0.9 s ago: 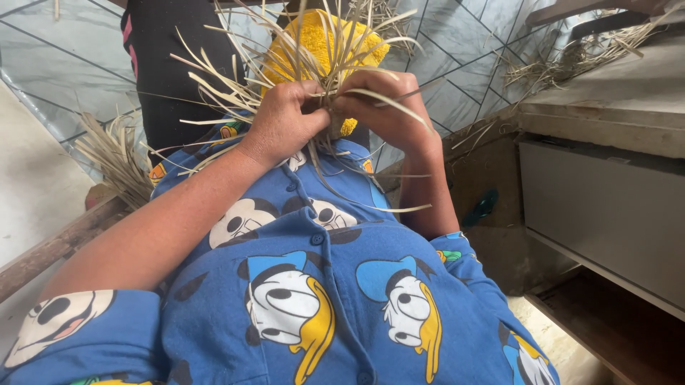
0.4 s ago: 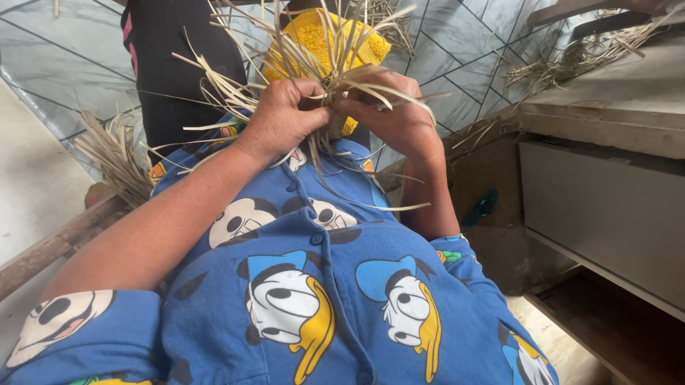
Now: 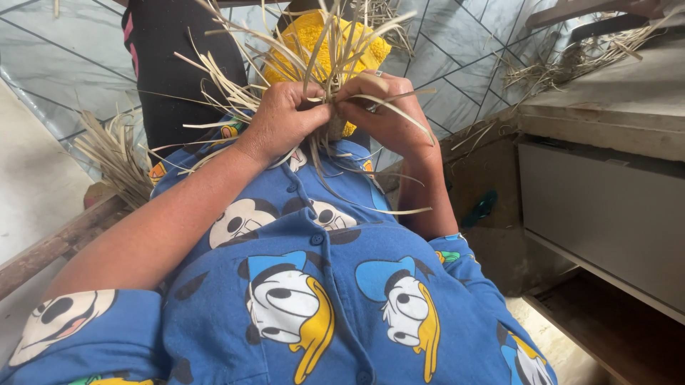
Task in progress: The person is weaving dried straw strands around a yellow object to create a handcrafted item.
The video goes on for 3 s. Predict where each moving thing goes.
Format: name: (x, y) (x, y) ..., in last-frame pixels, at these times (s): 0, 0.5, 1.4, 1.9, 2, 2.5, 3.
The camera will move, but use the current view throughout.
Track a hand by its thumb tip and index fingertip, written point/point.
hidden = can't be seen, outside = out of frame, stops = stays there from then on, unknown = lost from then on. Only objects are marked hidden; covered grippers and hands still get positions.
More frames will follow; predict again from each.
left hand: (333, 108)/(332, 119) (327, 106)/(326, 114) (328, 115)/(327, 114) (333, 113)/(336, 106) (331, 112)/(334, 105) (331, 110)/(327, 108) (334, 119)/(334, 114)
right hand: (341, 105)/(339, 103) (346, 103)/(341, 106) (342, 99)/(343, 102) (341, 101)/(343, 104) (344, 102)/(345, 106) (340, 103)/(346, 106) (348, 129)/(352, 136)

